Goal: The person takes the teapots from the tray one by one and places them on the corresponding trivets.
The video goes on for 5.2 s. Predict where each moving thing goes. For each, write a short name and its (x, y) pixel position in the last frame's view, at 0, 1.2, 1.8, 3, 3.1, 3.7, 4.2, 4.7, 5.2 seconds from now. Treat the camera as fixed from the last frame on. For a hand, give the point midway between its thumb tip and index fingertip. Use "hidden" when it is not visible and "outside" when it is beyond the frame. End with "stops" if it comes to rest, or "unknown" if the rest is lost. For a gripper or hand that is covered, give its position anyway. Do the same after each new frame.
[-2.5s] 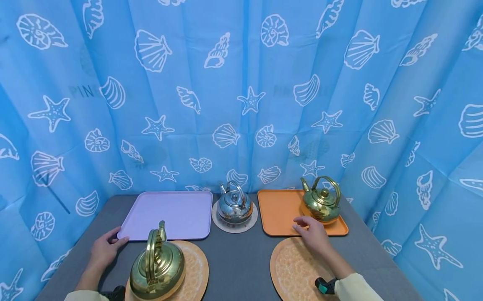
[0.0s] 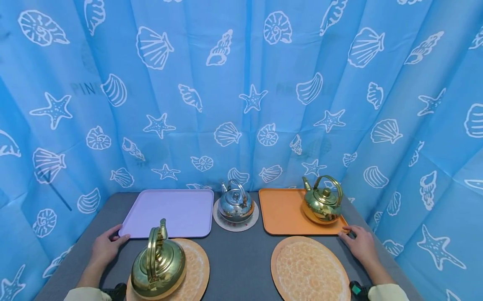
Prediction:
left hand: (129, 230) (129, 229) (126, 232) (123, 227) (124, 224) (136, 217) (151, 216) (171, 218) (177, 219)

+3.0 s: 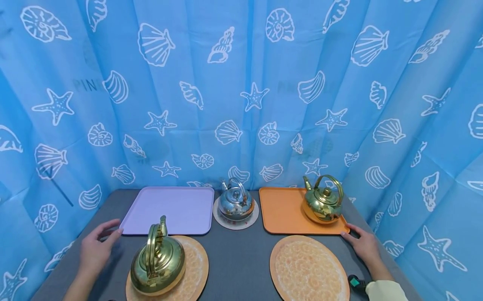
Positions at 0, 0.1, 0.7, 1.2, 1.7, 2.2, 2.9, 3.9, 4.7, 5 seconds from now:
left hand: (124, 223) (124, 221) (136, 214) (151, 213) (171, 215) (177, 216) (186, 220) (220, 229) (245, 235) (251, 237)

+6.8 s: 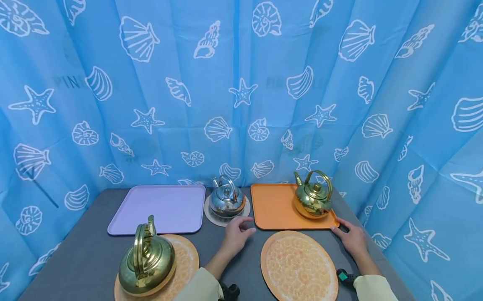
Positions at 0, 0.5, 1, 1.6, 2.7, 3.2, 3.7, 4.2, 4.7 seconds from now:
right hand: (339, 223) (339, 223) (339, 223) (340, 223) (340, 195) (336, 183) (332, 180) stops

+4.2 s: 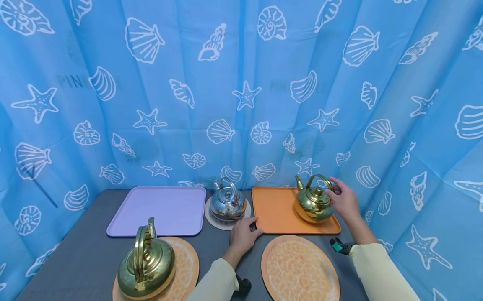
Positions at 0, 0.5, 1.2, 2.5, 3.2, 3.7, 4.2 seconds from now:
gold teapot: (315, 202) (316, 202) (314, 204) (315, 210) (312, 223) (310, 231) (306, 240)
right hand: (333, 184) (332, 184) (331, 183) (334, 188) (333, 199) (333, 208) (331, 214)

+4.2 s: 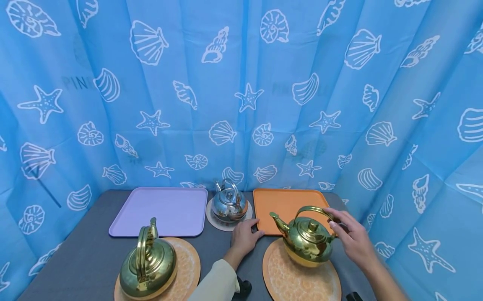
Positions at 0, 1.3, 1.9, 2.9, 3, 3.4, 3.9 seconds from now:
gold teapot: (308, 242) (307, 252) stops
right hand: (333, 216) (331, 224) (335, 227) (338, 218) (339, 218) (341, 221) (339, 225)

